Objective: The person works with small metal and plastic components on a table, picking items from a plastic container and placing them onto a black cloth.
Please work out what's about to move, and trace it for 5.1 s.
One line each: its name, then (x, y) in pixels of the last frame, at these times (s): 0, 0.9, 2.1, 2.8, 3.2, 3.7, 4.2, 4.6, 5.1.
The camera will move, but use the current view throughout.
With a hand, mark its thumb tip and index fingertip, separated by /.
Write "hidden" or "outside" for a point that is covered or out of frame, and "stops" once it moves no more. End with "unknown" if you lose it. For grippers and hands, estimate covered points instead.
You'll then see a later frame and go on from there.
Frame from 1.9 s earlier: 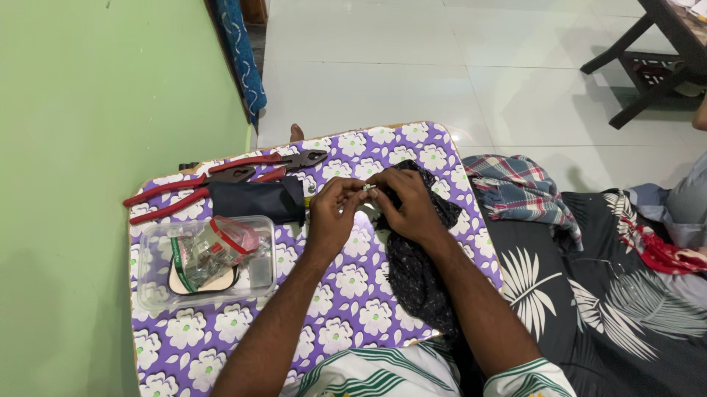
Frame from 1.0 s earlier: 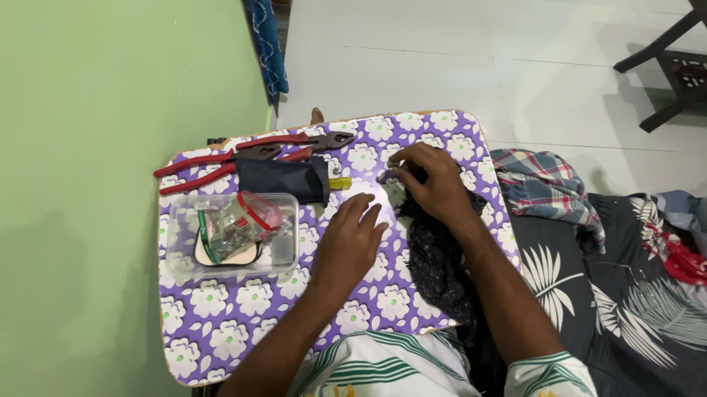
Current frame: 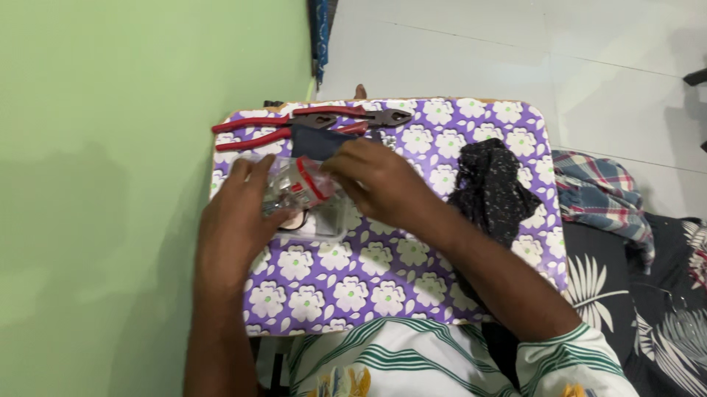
clear plastic parts bag with red and green edges: (294, 186) (292, 195) (313, 185) (307, 181) (311, 184) (316, 188) stops
small silver metal component: hidden hidden hidden hidden hidden (390, 172) (437, 177) (432, 178) (429, 180)
left hand: (293, 214)/(271, 155) (263, 204)/(274, 182) (293, 186)/(276, 145) (287, 183)/(269, 145) (293, 196)/(290, 163) (305, 178)/(308, 157) (428, 181)/(428, 170) (428, 187)/(430, 174) (425, 189)/(425, 176)
right hand: (336, 181)/(330, 173) (312, 204)/(324, 197) (337, 198)/(328, 190) (334, 196)/(320, 179) (336, 194)/(327, 185) (393, 185)/(393, 169) (442, 181)/(445, 166) (433, 186)/(435, 174) (435, 185)/(434, 174)

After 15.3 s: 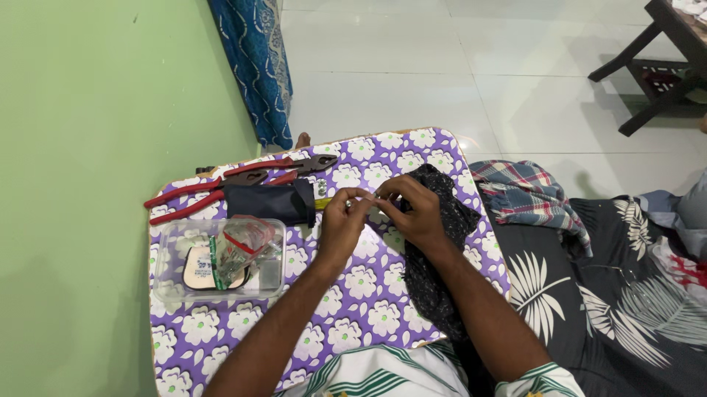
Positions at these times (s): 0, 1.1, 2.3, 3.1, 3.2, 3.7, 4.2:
black speckled cloth: (429, 267) (430, 241) (421, 256) stops
left hand: (364, 197)/(367, 201) (365, 203)/(365, 204) (363, 205)/(361, 218) (368, 207)/(368, 218) (367, 207)/(367, 218) (368, 209)/(364, 222) (367, 212)/(371, 202)
right hand: (375, 201)/(382, 192) (451, 150)/(448, 146) (380, 205)/(373, 194) stops

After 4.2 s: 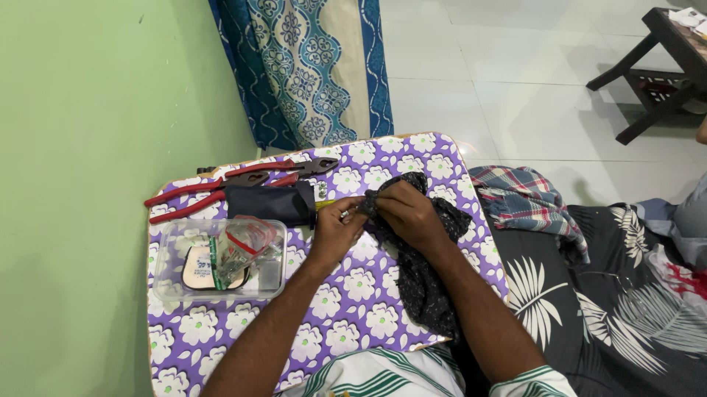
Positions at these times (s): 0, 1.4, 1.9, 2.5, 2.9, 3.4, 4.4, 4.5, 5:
left hand: (367, 216)/(370, 205) (362, 208)/(357, 221) (361, 211)/(358, 222) (367, 213)/(370, 213) (366, 210)/(371, 215) (364, 210)/(367, 213) (370, 213)/(373, 207) (368, 212)/(371, 208) (368, 209)/(367, 220)

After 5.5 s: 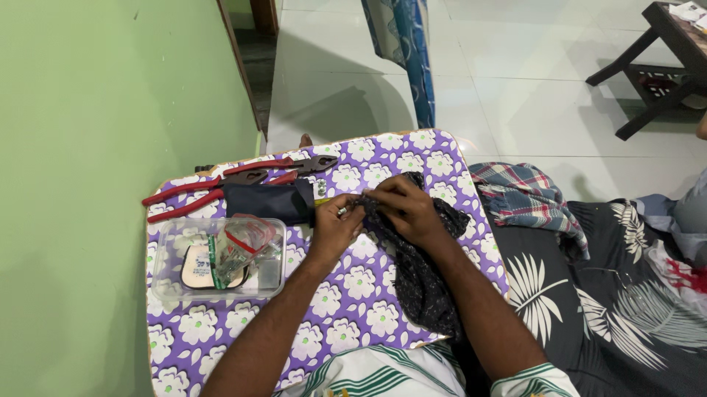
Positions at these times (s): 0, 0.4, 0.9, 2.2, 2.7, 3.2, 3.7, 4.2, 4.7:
left hand: (365, 207)/(366, 207) (364, 209)/(365, 206) (363, 208)/(367, 208) (362, 207)/(370, 212) (352, 192)/(367, 200) (348, 191)/(363, 186) (352, 199)/(365, 200) (368, 203)/(367, 203) (359, 199)/(363, 200)
right hand: (379, 207)/(369, 192) (382, 205)/(376, 196) (376, 211)/(374, 201) (377, 209)/(372, 195) (404, 178)/(412, 164) (364, 220)/(366, 204) (382, 192)/(384, 183) (377, 206)/(378, 195) (382, 207)/(372, 190)

